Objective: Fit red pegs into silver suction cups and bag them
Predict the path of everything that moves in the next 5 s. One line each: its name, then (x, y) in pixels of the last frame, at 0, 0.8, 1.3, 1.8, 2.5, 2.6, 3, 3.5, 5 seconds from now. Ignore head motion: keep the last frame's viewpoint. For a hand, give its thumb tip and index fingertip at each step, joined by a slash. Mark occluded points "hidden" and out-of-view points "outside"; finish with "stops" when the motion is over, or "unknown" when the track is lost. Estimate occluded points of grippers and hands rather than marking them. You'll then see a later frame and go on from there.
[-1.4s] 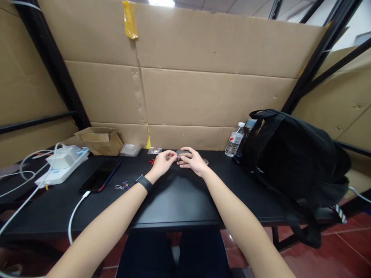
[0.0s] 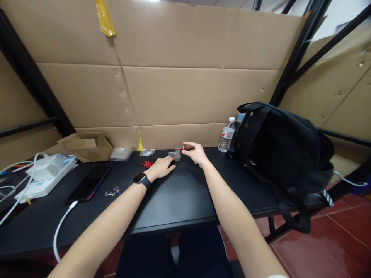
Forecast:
silver suction cup with red peg: (187, 148) (186, 157) (184, 162) hidden hidden hidden hidden hidden hidden
silver suction cup: (185, 148) (186, 159) (182, 164) hidden hidden hidden hidden hidden hidden
small clear plastic bag: (174, 155) (173, 160) (173, 160) (171, 160) (173, 166) (173, 167) (172, 167) stops
left hand: (175, 166)/(177, 161) (176, 175)/(182, 170) (175, 177)/(181, 172) (173, 178)/(181, 173) (169, 178)/(172, 178) (164, 175)/(170, 173) (167, 169)/(172, 164) (171, 167)/(173, 163) (171, 169)/(173, 166)
right hand: (182, 152)/(183, 144) (183, 166)/(183, 160) (183, 171)/(184, 164) (181, 166)/(179, 162) (176, 165)/(177, 159) (176, 163)/(177, 160) (178, 170)/(177, 167) (181, 165)/(180, 165) (179, 166)/(176, 165)

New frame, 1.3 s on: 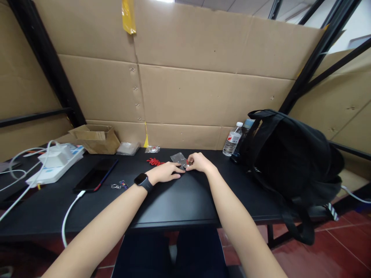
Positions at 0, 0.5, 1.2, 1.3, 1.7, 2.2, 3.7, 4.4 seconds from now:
left hand: (180, 177)/(186, 172) (178, 178)/(186, 174) (174, 177)/(176, 178) (170, 173)/(176, 172) (172, 168)/(177, 163) (176, 167)/(178, 162) (176, 169)/(178, 165) (175, 159)/(174, 154)
right hand: (188, 171)/(188, 165) (185, 166)/(184, 163) (181, 165)/(182, 159) (181, 163)/(182, 160) (183, 170)/(182, 167) (186, 165)/(185, 165) (184, 166)/(181, 165) (182, 163)/(183, 153)

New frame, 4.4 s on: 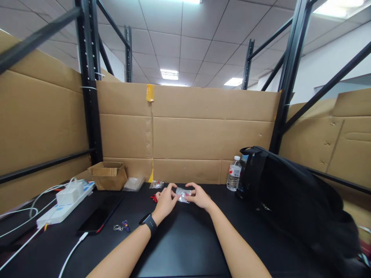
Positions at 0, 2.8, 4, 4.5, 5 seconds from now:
small clear plastic bag: (183, 195) (168, 184) stops
silver suction cup: hidden (204, 197) (205, 196) (204, 194) (189, 187)
left hand: (178, 195)/(177, 189) (178, 169)/(177, 157) (164, 199)/(166, 202) (168, 204)/(168, 206) (174, 196)/(176, 196)
right hand: (185, 200)/(186, 188) (205, 197)/(203, 190) (206, 202)/(203, 196) (204, 199)/(202, 193) (187, 194)/(188, 183)

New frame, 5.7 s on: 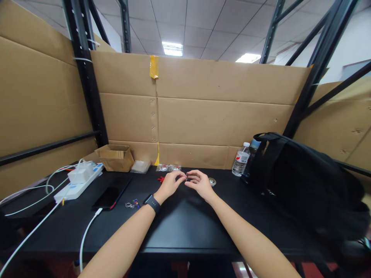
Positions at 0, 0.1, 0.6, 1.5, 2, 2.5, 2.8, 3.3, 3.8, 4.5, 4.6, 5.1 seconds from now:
silver suction cup: (188, 178) (188, 177) (188, 178) (188, 180) (182, 181) (185, 181) (188, 185) (194, 189) stops
small red peg: (186, 178) (186, 177) (186, 178) (188, 180) (186, 181) (188, 182) (190, 184) (194, 185) stops
silver suction cup: (212, 181) (212, 181) (212, 181) (212, 181) (212, 181) (212, 181) (212, 181) (212, 181) (211, 181) (190, 175) stops
small red peg: hidden hidden hidden hidden hidden hidden hidden (175, 183) (183, 181) (185, 176) stops
left hand: (185, 178)/(186, 179) (185, 178)/(186, 179) (185, 178)/(186, 180) (187, 180)/(187, 183) (185, 189)/(189, 174) (187, 188)/(187, 179) (179, 192)/(182, 175) (173, 183)/(174, 185) (182, 181)/(182, 182) (185, 176)/(185, 178) stops
right hand: (186, 184)/(189, 174) (186, 184)/(189, 175) (185, 184)/(189, 181) (188, 182)/(187, 185) (190, 184)/(189, 186) (190, 182)/(191, 185) (193, 184)/(193, 186) (204, 181)/(203, 174) (212, 186)/(208, 179) (189, 182)/(190, 170) (187, 183)/(189, 171) (187, 183)/(191, 174)

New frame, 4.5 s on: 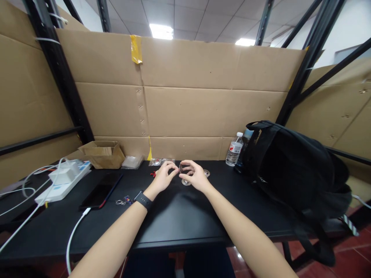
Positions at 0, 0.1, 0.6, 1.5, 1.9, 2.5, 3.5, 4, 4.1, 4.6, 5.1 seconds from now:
silver suction cup: (182, 168) (182, 169) (181, 169) (180, 170) (181, 171) (180, 175) (174, 187) stops
small red peg: (177, 169) (178, 169) (178, 169) (180, 169) (181, 170) hidden (174, 185) (174, 185) (174, 185) (174, 185) hidden
small clear plastic bag: hidden hidden hidden hidden hidden hidden (130, 160) (133, 159) (133, 159) (132, 157) (179, 168)
left hand: (177, 170)/(178, 171) (178, 170)/(178, 171) (178, 170)/(178, 171) (178, 170)/(179, 171) (179, 170)/(180, 172) (178, 176)/(182, 173) (146, 164)/(140, 161) (139, 164)/(136, 160) (139, 164)/(136, 159) (145, 160)/(142, 146) (181, 180)/(183, 177)
right hand: (182, 176)/(183, 163) (180, 176)/(182, 164) (179, 177)/(183, 168) (179, 175)/(183, 171) (182, 170)/(182, 174) (182, 177)/(183, 180) (185, 177)/(185, 180) (185, 178)/(185, 180) (185, 179)/(185, 181) (189, 175)/(188, 177) (188, 182)/(184, 176)

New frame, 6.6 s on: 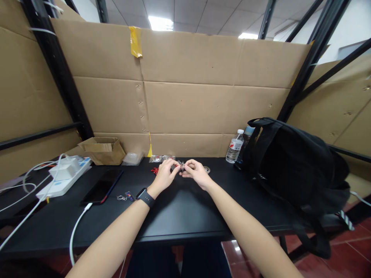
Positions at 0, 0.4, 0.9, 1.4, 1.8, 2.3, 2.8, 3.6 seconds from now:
silver suction cup: (183, 167) (184, 167) (195, 160) (196, 165) (198, 169) (197, 175) (192, 176) hidden
small red peg: hidden hidden (191, 159) (194, 163) (199, 169) (197, 173) hidden hidden
silver suction cup: (181, 167) (182, 167) (194, 162) (194, 167) (196, 170) (196, 176) (191, 178) hidden
small clear plastic bag: (176, 168) (176, 168) (180, 168) (189, 174) (187, 176) (186, 174) (184, 172) (183, 172)
left hand: (180, 167)/(179, 169) (179, 166)/(179, 166) (178, 179)/(179, 167) (180, 182)/(189, 175) (185, 189)/(191, 185) stops
right hand: (184, 166)/(185, 166) (185, 167)/(183, 162) (195, 158)/(195, 155) (192, 168)/(191, 162) (196, 177)/(192, 170) (195, 184)/(196, 179) (193, 180)/(191, 175) (191, 175)/(191, 174)

